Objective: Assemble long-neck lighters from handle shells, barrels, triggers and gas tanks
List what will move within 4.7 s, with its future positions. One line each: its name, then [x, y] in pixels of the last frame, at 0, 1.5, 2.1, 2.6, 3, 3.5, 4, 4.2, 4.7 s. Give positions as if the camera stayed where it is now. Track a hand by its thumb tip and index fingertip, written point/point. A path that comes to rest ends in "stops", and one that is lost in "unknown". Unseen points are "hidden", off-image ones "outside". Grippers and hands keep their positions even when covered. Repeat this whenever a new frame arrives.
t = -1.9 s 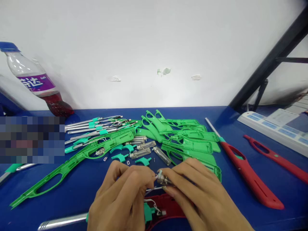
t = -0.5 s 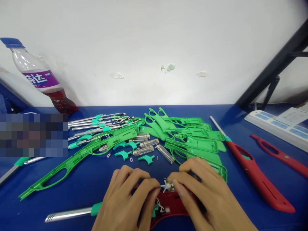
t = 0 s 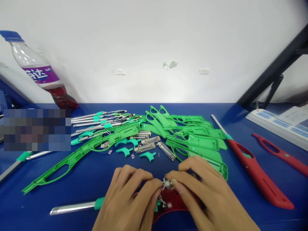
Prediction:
left hand: [150, 188]/[159, 186] [147, 187]/[159, 183] [149, 184]/[158, 182] [147, 185]/[157, 185] [148, 186]/[159, 186] [147, 188]/[160, 190] [147, 190]/[160, 189] [144, 192]/[161, 191] [152, 190]/[162, 193]
right hand: [178, 183]/[168, 178] [176, 188]/[166, 182] [178, 179]/[165, 175] [183, 182]/[164, 179] [183, 184]/[167, 182] [180, 189]/[168, 184] [182, 191]/[170, 185] [180, 193]/[171, 186] [181, 187]/[171, 185]

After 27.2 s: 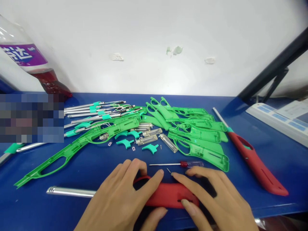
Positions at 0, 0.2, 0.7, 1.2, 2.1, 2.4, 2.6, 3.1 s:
small screwdriver with red and clear handle: [181, 164] [181, 164] [181, 164] [179, 159] [177, 156] stops
small silver screw: [169, 171] [170, 166] [170, 166] [170, 166] [174, 165] [188, 175] [196, 188] [191, 186]
left hand: [154, 200]/[160, 174] [154, 198]/[163, 174] [156, 199]/[160, 166] [156, 198]/[159, 165] stops
right hand: [184, 200]/[176, 174] [183, 199]/[174, 174] [184, 197]/[178, 167] [194, 170]/[177, 162] [183, 162]/[177, 167] [194, 172]/[191, 174] [207, 189]/[198, 190] [214, 188]/[194, 186]

